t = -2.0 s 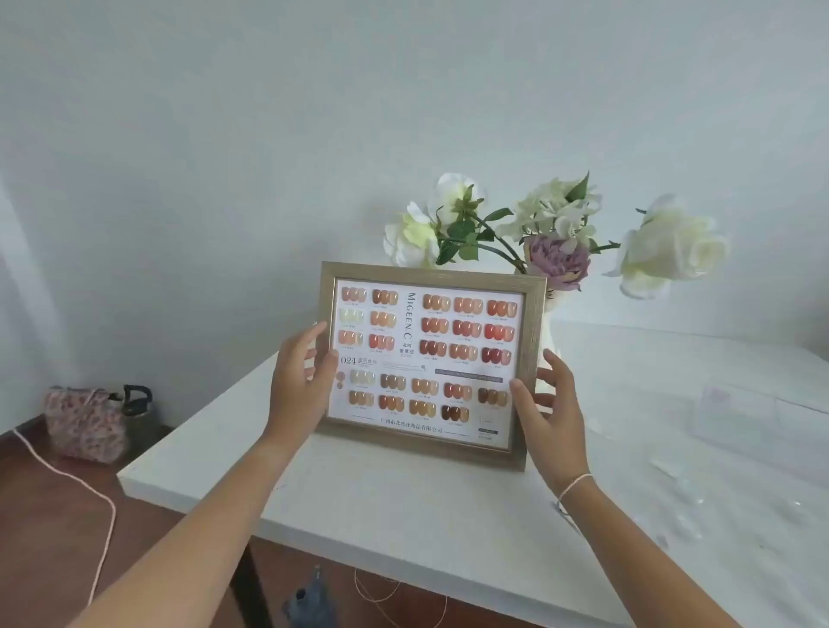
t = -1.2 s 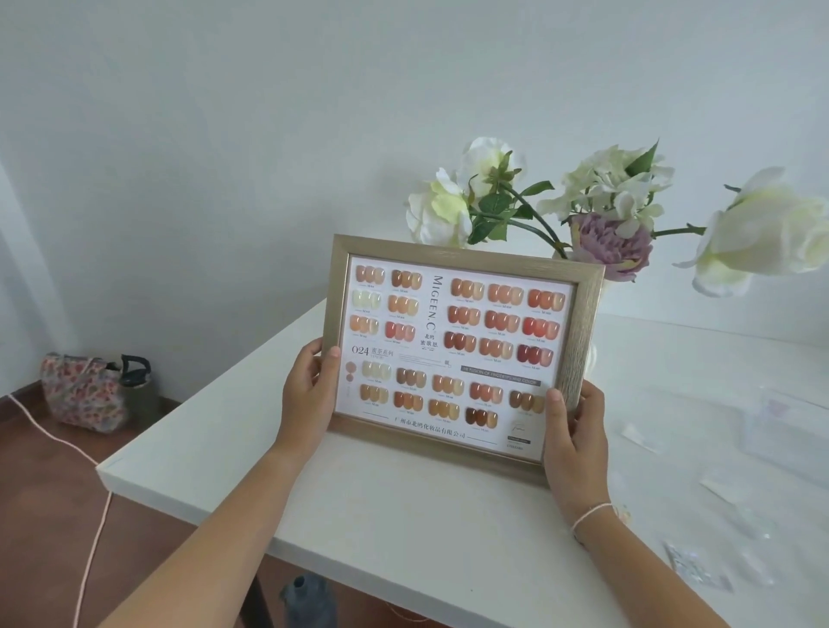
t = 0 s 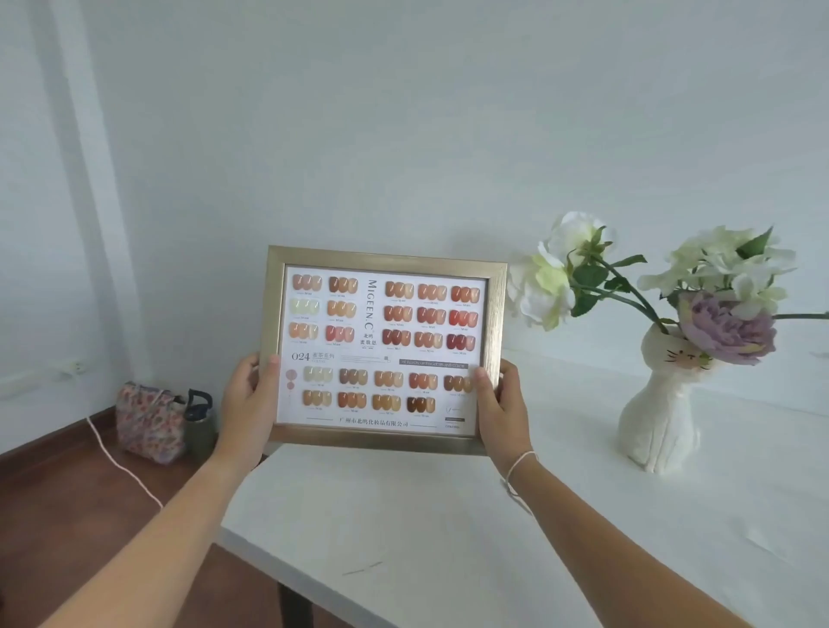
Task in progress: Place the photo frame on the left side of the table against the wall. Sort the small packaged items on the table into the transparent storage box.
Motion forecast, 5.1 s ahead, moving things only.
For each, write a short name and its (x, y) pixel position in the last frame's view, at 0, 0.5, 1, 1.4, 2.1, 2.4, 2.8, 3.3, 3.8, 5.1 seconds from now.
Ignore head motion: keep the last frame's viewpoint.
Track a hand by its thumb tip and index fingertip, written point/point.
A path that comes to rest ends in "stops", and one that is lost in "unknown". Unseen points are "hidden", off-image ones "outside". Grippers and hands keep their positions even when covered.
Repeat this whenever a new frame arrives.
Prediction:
gold photo frame with nail color chart: (382, 350) (393, 316) (447, 319) (481, 323) (492, 327) stops
left hand: (274, 353)/(285, 356) (313, 323)/(316, 323) (377, 324)/(379, 325) (414, 325)/(416, 327) (424, 330)/(429, 332) (423, 330)/(429, 332) (420, 335)/(415, 328) (415, 372)/(412, 360) (464, 447)/(462, 424) (775, 611)/(764, 594)
right hand: (477, 366)/(478, 366) (463, 325)/(466, 325) (512, 330)/(513, 335) (548, 336)/(547, 334) (562, 347)/(559, 348) (562, 350)/(560, 351) (563, 352)/(575, 349) (567, 393)/(580, 381) (592, 495)/(591, 468) outside

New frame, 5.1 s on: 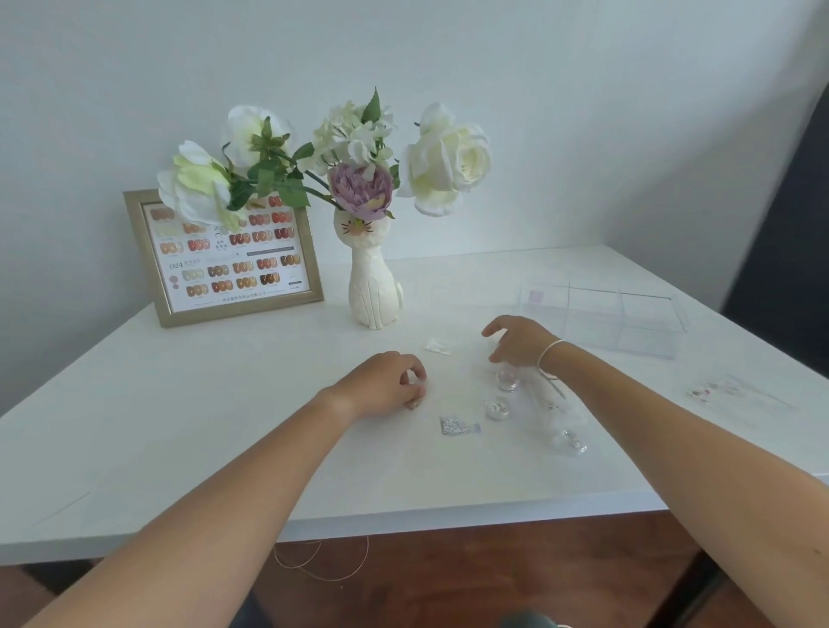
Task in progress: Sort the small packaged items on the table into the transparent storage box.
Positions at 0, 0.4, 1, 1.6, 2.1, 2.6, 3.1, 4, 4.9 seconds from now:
small packet of white pieces: (494, 354) (541, 288) (538, 312) (536, 324) stops
small packet of orange pieces: (413, 403) (435, 382) (515, 298) (537, 307) (534, 315) stops
small packet of pale silver pieces: (439, 347) (439, 347) (439, 347) (439, 347) (439, 347) (433, 346) (433, 343) (512, 276) (544, 290)
small packet of silver rhinestones: (459, 426) (459, 426) (459, 426) (459, 426) (459, 426) (454, 426) (478, 375) (552, 292) (552, 322)
left hand: (422, 388)/(424, 381) (436, 360)/(438, 363) (503, 274)/(513, 278) (534, 279)/(542, 283) (454, 313)/(465, 309) (436, 347)/(445, 347) (429, 339)/(438, 337) (502, 274)/(505, 272) (540, 277)/(543, 283)
right hand: (492, 357)/(482, 337) (556, 291)/(545, 277) (543, 287)/(536, 289) (583, 287)/(571, 283) (477, 369)/(467, 363) (448, 426)/(435, 408) (465, 374)/(475, 369) (556, 279)/(545, 281) (594, 285)/(580, 289)

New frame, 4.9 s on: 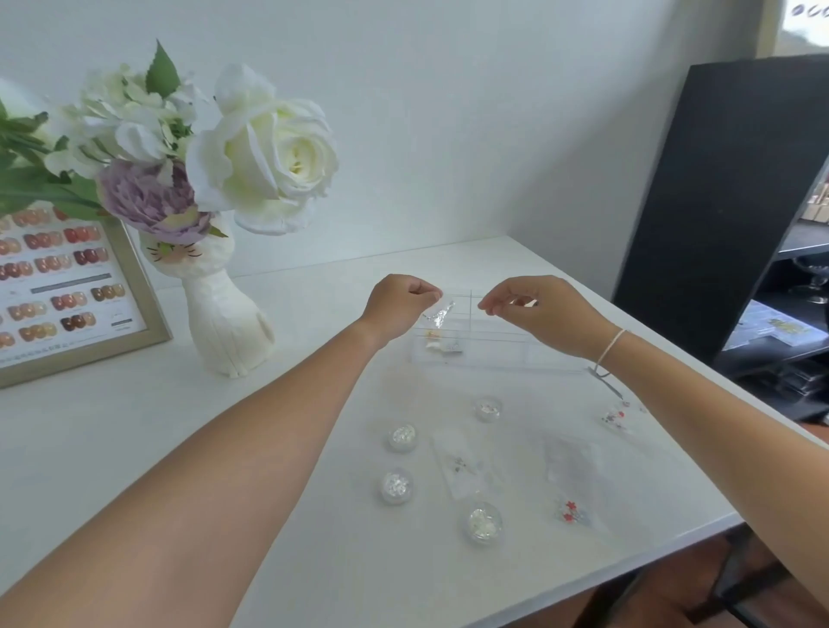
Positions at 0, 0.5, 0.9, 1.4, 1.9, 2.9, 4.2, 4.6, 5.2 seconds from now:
small packet of pale silver pieces: (439, 313) (447, 348) hidden hidden hidden hidden hidden hidden hidden
small round clear jar of beads: (487, 410) (487, 410) (491, 407) (487, 403) (522, 314) (513, 325) hidden (504, 335) (504, 335)
small round clear jar of beads: (403, 438) (403, 438) (403, 438) (402, 434) (426, 398) (478, 295) (487, 318) (489, 336) (489, 336)
left hand: (436, 291)/(442, 297) (414, 306)/(417, 296) (413, 389)/(425, 380) (410, 443)/(417, 432) (430, 407)/(439, 397) (486, 296)/(486, 290) (491, 312)/(492, 307) (443, 356)/(451, 352) (414, 500)/(423, 467)
right hand: (495, 303)/(479, 311) (492, 369)/(483, 368) (490, 420)/(481, 400) (483, 411)/(481, 400) (517, 316)/(525, 315) (506, 304)/(511, 306) (513, 336)/(512, 341) (467, 462)/(459, 452) (468, 533)/(456, 503)

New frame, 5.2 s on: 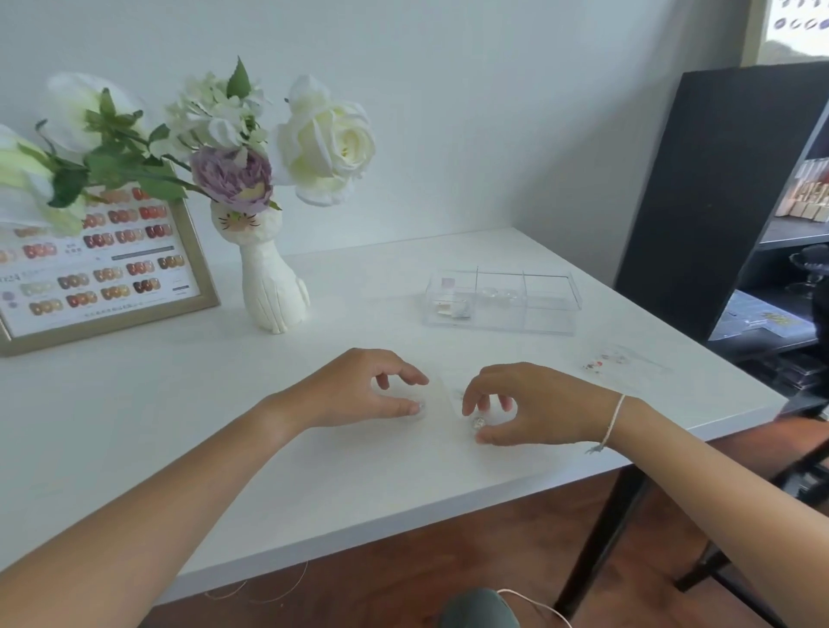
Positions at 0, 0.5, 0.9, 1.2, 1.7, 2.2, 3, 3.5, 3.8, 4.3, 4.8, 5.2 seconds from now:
small round clear jar of beads: (416, 407) (422, 399) (440, 356) (469, 309) (489, 278) (489, 300) hidden hidden hidden hidden hidden hidden
small round clear jar of beads: (481, 423) (510, 289) (505, 297) (511, 311) (511, 314) (511, 314) hidden hidden hidden hidden hidden hidden
clear bag of tiny grey charms: (459, 395) (459, 395) (459, 395) (459, 395) (459, 395) (459, 395) (459, 395) (470, 389) (483, 357) (542, 268) (544, 291) (546, 314)
clear bag of red star charms: (555, 414) (555, 414) (555, 414) (555, 414) (555, 414) (555, 414) (555, 414) (562, 408) (580, 377) (606, 270) (604, 249) (576, 257)
left hand: (427, 408)/(435, 385) (431, 411)/(444, 395) (448, 365)/(461, 351) (477, 316)/(486, 302) (494, 281)/(496, 276) (496, 301)/(496, 297) (484, 369)/(483, 352) (469, 379)/(472, 364) (478, 339)/(492, 340) (533, 252)/(548, 249) (539, 267)/(555, 268) (512, 264)/(525, 248)
right hand: (469, 432)/(460, 415) (506, 294)/(509, 285) (506, 302)/(511, 298) (505, 312)/(510, 304) (528, 277)/(530, 280) (543, 286)/(544, 291) (531, 396)/(522, 366) (541, 401)/(530, 367) (567, 349)/(549, 334) (616, 241)/(601, 233) (616, 220)/(600, 209) (588, 234)/(571, 220)

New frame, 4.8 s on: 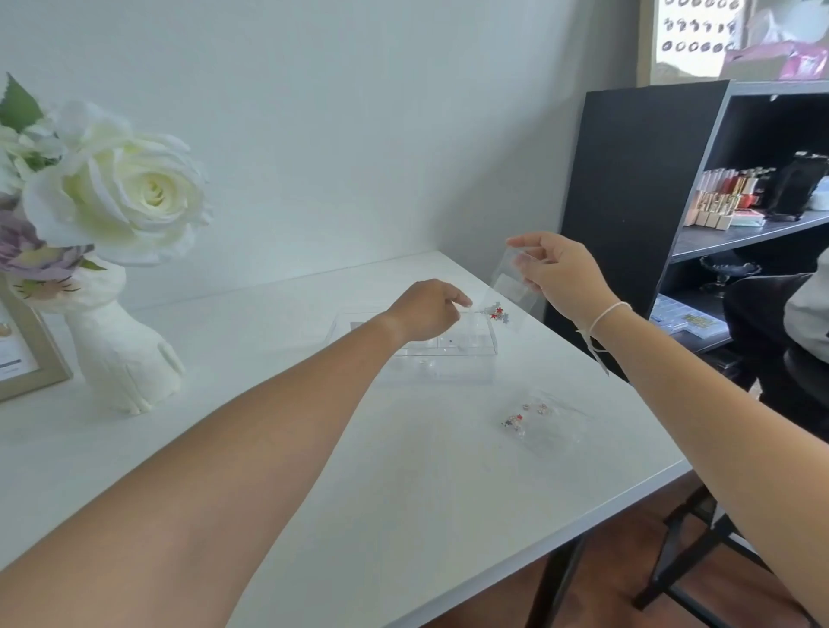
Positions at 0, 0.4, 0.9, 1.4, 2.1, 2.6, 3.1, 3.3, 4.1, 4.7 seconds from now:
transparent compartment storage box: (421, 350) (421, 350) (421, 350) (421, 350) (421, 350) (421, 350) (421, 350) (421, 350) (409, 348) (395, 327)
clear bag of tiny grey charms: (456, 334) (460, 360) hidden hidden hidden hidden hidden hidden hidden hidden
clear bag of red star charms: (510, 287) (485, 296) (466, 333) (466, 364) (466, 364) (466, 364) (466, 364) (466, 364) hidden hidden
clear bag of multicolored charms: (538, 418) (538, 418) (538, 418) (538, 418) (532, 421) (523, 372) (472, 329) (465, 338) hidden hidden
left hand: (449, 307)/(468, 305) (418, 307)/(432, 287) (357, 347)/(354, 319) (347, 351)/(345, 325) (347, 351)/(339, 323) (346, 351)/(338, 325) (346, 351)/(336, 323) (345, 350)/(335, 323) (349, 350)/(322, 320) (340, 336)/(322, 315)
right hand: (521, 254)/(504, 243) (495, 270)/(477, 254) (471, 294)/(447, 289) (487, 326)/(475, 311) (522, 412)/(523, 395) (523, 348)/(533, 347) (485, 300)/(482, 297) (473, 310)/(472, 305) (451, 352)/(493, 313) (437, 334)/(468, 299)

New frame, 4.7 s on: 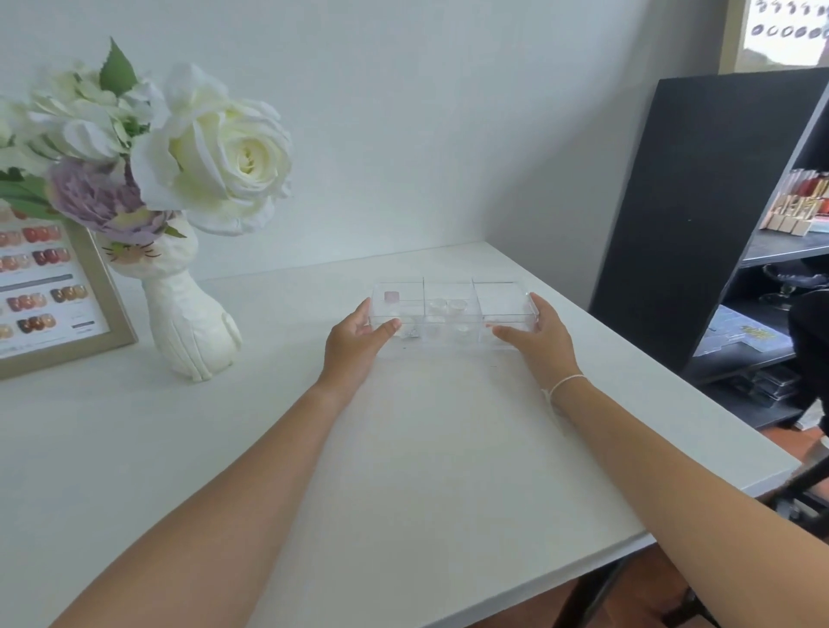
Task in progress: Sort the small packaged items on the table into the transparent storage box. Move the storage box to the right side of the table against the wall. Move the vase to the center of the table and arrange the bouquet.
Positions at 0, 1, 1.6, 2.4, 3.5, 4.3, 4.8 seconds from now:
transparent compartment storage box: (451, 315) (415, 257) stops
left hand: (397, 319)/(377, 297) (381, 258)/(360, 256) (379, 260)/(372, 265) (376, 269)/(355, 260) (162, 386)/(154, 354) (151, 334)/(141, 303) (168, 339)/(163, 305)
right hand: (495, 325)/(527, 292) (447, 256)/(465, 232) (444, 257)/(461, 234) (450, 263)/(471, 237) (258, 391)/(278, 336) (201, 341)/(225, 297) (198, 341)/(211, 303)

